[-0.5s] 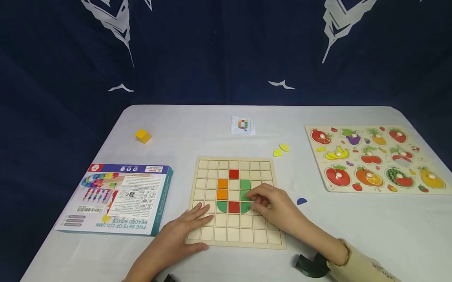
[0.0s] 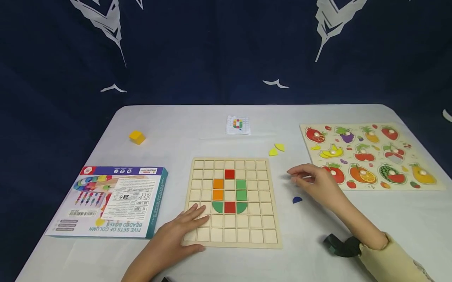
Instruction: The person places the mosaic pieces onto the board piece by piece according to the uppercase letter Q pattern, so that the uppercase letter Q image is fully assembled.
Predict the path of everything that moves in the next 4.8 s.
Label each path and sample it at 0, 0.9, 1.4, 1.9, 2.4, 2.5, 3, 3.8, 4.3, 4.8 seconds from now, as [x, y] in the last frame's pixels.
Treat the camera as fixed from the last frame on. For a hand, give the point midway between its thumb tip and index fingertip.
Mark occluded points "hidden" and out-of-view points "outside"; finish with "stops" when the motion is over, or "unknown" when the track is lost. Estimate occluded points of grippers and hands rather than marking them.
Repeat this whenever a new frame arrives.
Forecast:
yellow quarter-circle mosaic piece: [273, 152] [273, 153] [273, 155] [272, 155] [239, 159] [231, 161] [219, 172] [219, 176] stops
right hand: [294, 177] [277, 153] [278, 155] [278, 155] [245, 160] [237, 163] [223, 172] [232, 163] [287, 140] [285, 147]

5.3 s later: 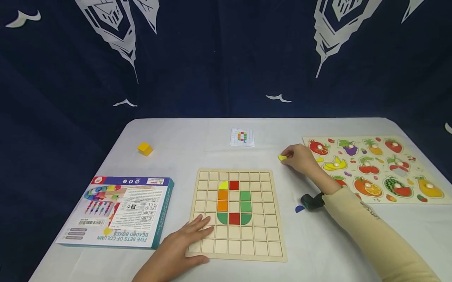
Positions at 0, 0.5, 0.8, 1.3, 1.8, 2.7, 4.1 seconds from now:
yellow quarter-circle mosaic piece: [282, 157] [281, 156] [273, 159] [260, 168] [246, 182] stops
right hand: [287, 159] [285, 156] [278, 159] [263, 164] [251, 178] [270, 177] [300, 203]

